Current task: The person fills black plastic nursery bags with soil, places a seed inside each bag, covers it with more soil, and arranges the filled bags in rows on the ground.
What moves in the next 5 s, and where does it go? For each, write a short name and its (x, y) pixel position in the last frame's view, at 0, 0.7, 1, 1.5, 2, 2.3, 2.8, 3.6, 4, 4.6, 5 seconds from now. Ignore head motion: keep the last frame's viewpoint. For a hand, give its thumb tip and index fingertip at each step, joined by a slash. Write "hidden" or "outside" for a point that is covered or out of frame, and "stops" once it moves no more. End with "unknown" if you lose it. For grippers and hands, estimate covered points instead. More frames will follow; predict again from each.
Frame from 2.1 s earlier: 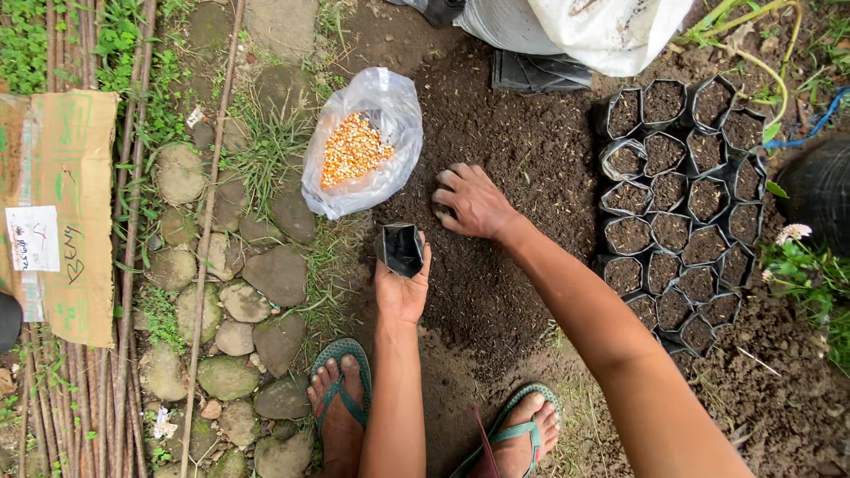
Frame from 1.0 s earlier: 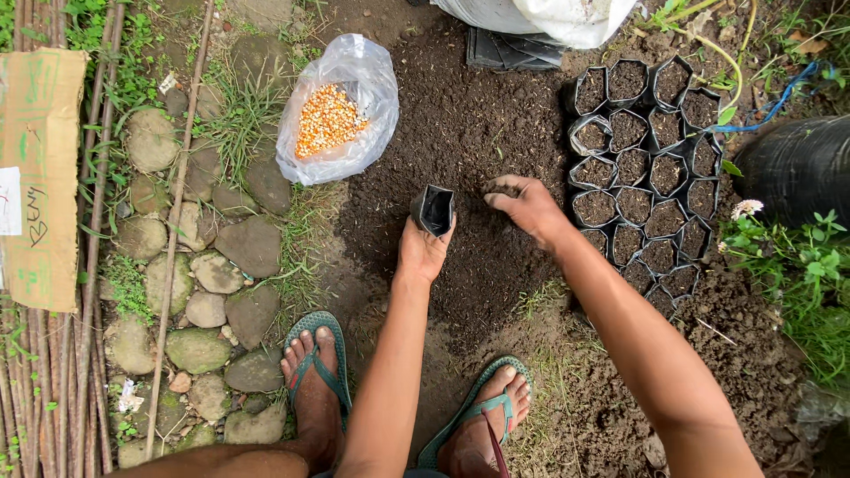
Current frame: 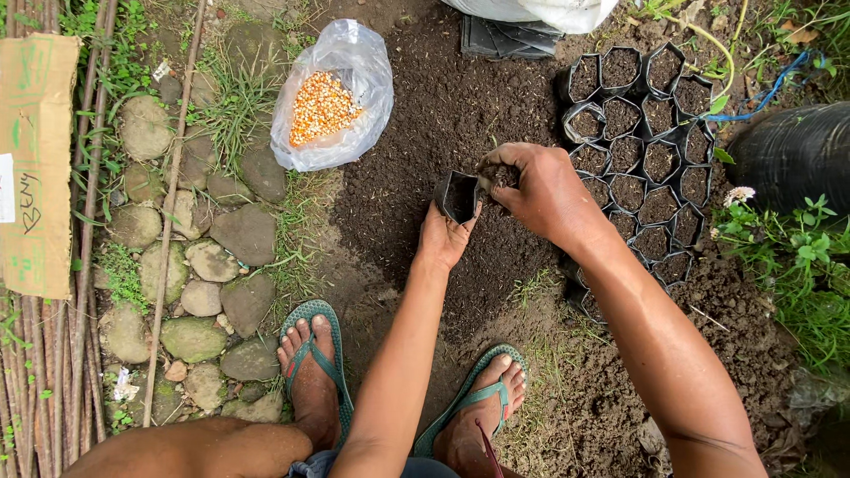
black plastic nursery bag: (458, 197) (464, 196) (463, 195) (461, 195) (462, 197) (462, 198) (464, 196) (461, 195) (413, 183) (431, 194) (462, 195)
left hand: (445, 192)/(457, 189) (447, 194)/(458, 190) (446, 194)/(457, 190) (445, 193)/(457, 192) (450, 194)/(459, 193) (448, 192)/(458, 191) (449, 192)/(459, 188) (447, 191)/(460, 187) (391, 179)/(410, 168) (417, 190)/(434, 185) (448, 192)/(464, 190)
right hand: (486, 188)/(481, 173) (497, 184)/(492, 165) (489, 178)/(483, 162) (502, 186)/(493, 166) (499, 184)/(496, 168) (497, 190)/(491, 172) (497, 189)/(492, 177) (495, 166)/(497, 158) (455, 233)/(472, 197) (470, 203)/(474, 203) (515, 198)/(511, 176)

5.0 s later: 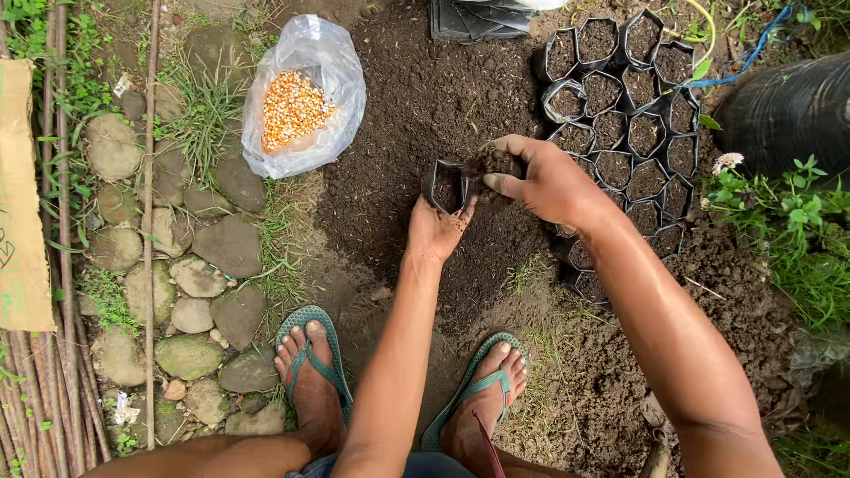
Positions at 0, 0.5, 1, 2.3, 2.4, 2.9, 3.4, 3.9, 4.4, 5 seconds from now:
black plastic nursery bag: (446, 186) (454, 185) (456, 187) (456, 187) (455, 186) (454, 188) (380, 195) (420, 190) (458, 188) (471, 191)
left hand: (432, 184)/(448, 181) (443, 179)/(457, 176) (443, 182)/(458, 179) (440, 183)/(457, 177) (439, 184)/(456, 178) (437, 187)/(454, 182) (363, 189)/(381, 180) (406, 188)/(426, 181) (442, 181)/(462, 176) (456, 183)/(474, 179)
right hand: (498, 187)/(491, 165) (473, 179)/(475, 166) (482, 186)/(476, 169) (466, 185)/(461, 178) (468, 180)/(462, 171) (467, 155)/(487, 170) (411, 204)/(390, 163) (465, 190)/(467, 189) (489, 185)/(484, 168) (496, 187)/(489, 173)

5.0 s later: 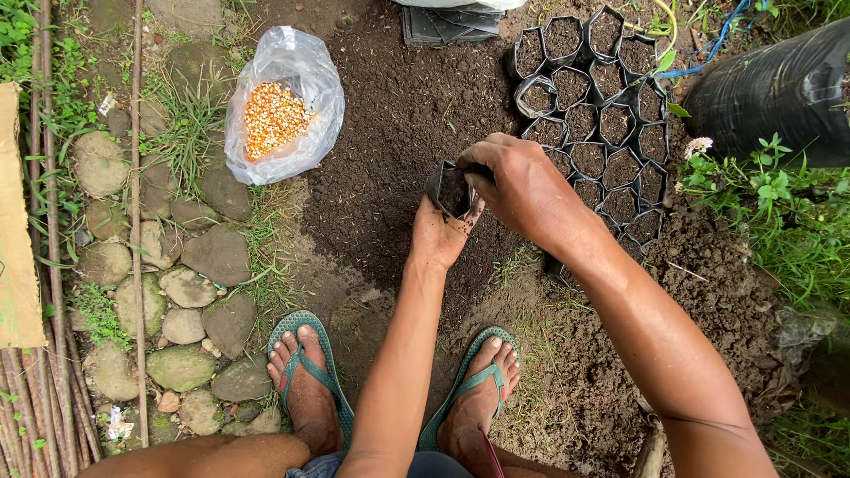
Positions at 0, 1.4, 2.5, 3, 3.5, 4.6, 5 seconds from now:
black plastic nursery bag: (452, 190) (443, 194) (430, 198) (443, 197) stops
left hand: (437, 182)/(454, 178) (428, 185)/(449, 182) (408, 194)/(427, 188) (419, 185)/(443, 184) (425, 183)/(447, 183) (423, 187)/(453, 184) (415, 185)/(452, 182)
right hand: (468, 178)/(460, 166) (478, 226)/(439, 210) (454, 200)/(449, 177) (462, 194)/(457, 184) (460, 191)/(453, 187) (441, 228)/(452, 174) (442, 231)/(448, 182)

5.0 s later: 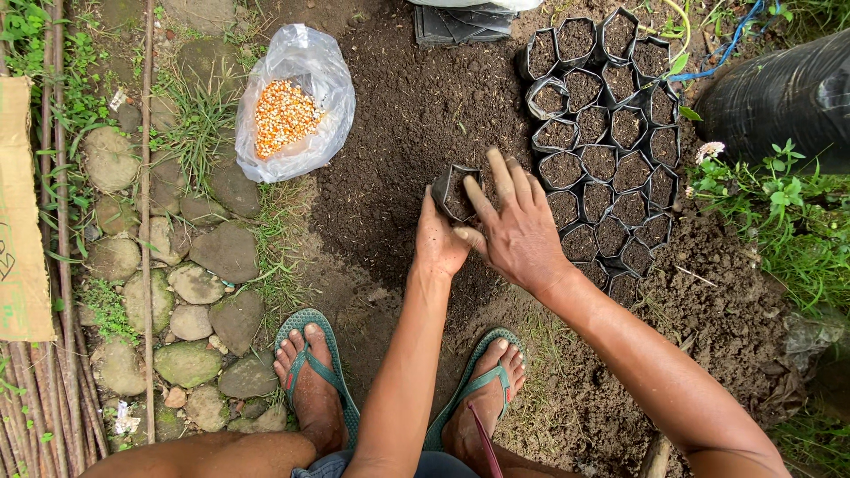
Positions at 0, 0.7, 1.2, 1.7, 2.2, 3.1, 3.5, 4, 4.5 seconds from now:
black plastic nursery bag: (457, 193) (448, 200) (449, 215) (433, 220) (429, 219) (445, 199) (452, 202) (393, 199) (399, 196)
corn seed: hidden hidden hidden hidden hidden hidden (450, 197) (393, 198) (399, 195)
left hand: (426, 186)/(463, 183) (414, 184)/(457, 191) (422, 199)/(458, 203) (406, 195)/(440, 202) (403, 195)/(436, 202) (414, 186)/(443, 190) (419, 189)/(452, 189) (361, 187)/(388, 181) (368, 184)/(392, 181)
right hand: (455, 234)/(461, 184) (469, 193)/(477, 188) (373, 108)/(371, 103) (339, 113)/(335, 117) (327, 118)/(333, 127) (439, 202)/(443, 192) (478, 200)/(456, 196) (444, 221)/(462, 184) (449, 224)/(443, 217)

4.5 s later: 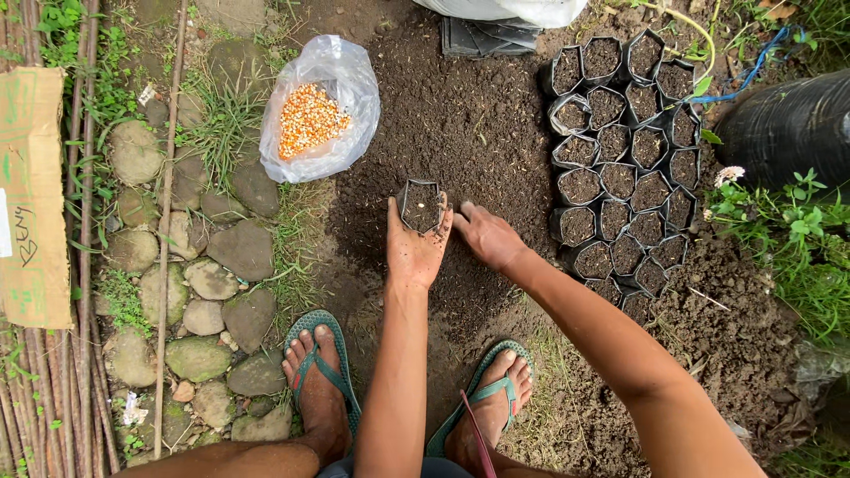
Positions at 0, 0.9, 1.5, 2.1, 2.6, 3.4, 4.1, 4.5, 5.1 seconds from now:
black plastic nursery bag: (421, 206) (477, 201) (482, 201) (481, 200) (480, 200) (424, 195) (473, 199) (470, 198) (477, 196)
left hand: (391, 193)/(415, 190) (450, 198)/(474, 193) (455, 194)/(480, 192) (455, 193)/(481, 192) (455, 194)/(478, 189) (398, 190)/(422, 191) (440, 187)/(465, 189) (446, 186)/(470, 195) (448, 194)/(484, 191)
right hand: (466, 234)/(460, 227) (513, 198)/(509, 179) (522, 201)/(514, 186) (515, 196)/(509, 182) (512, 180)/(502, 164) (467, 231)/(468, 220) (488, 196)/(484, 183) (456, 220)/(468, 167) (459, 246)/(452, 195)

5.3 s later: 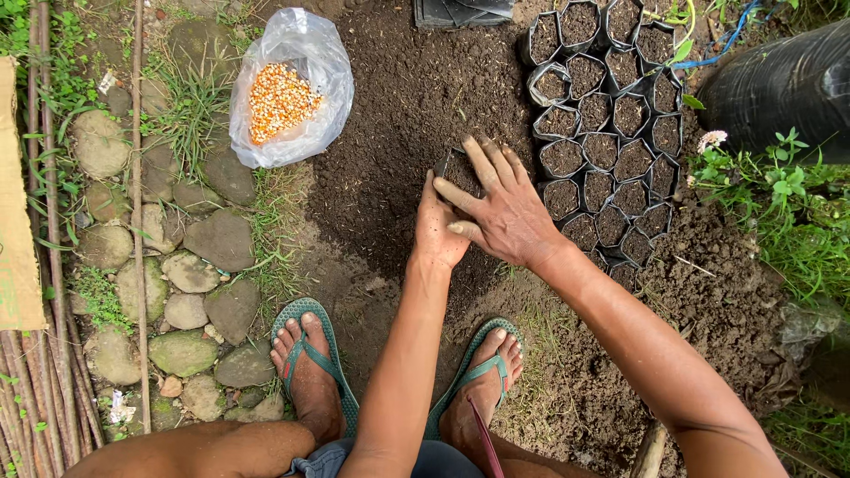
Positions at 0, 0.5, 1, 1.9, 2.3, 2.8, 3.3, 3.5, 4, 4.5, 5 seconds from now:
black plastic nursery bag: (460, 174) (467, 184) (479, 190) (467, 182) (467, 187) (454, 204) (461, 205) (459, 204) (459, 199) (441, 195) (403, 185)
left hand: (426, 171)/(469, 166) (442, 174)/(472, 167) (448, 180)/(467, 182) (429, 160)/(455, 158) (431, 167)/(456, 163) (446, 172)/(466, 168) (448, 172)/(463, 172) (448, 172)/(466, 169) (444, 170)/(456, 165) (420, 171)/(436, 166) (377, 174)/(390, 164)
right hand: (448, 231)/(432, 178) (459, 222)/(439, 150) (487, 211)/(469, 171) (462, 215)/(474, 199) (459, 229)/(475, 212) (433, 244)/(431, 171) (453, 254)/(446, 155) (447, 254)/(430, 178) (455, 175)/(460, 169) (468, 149)/(468, 138) (441, 231)/(437, 209)

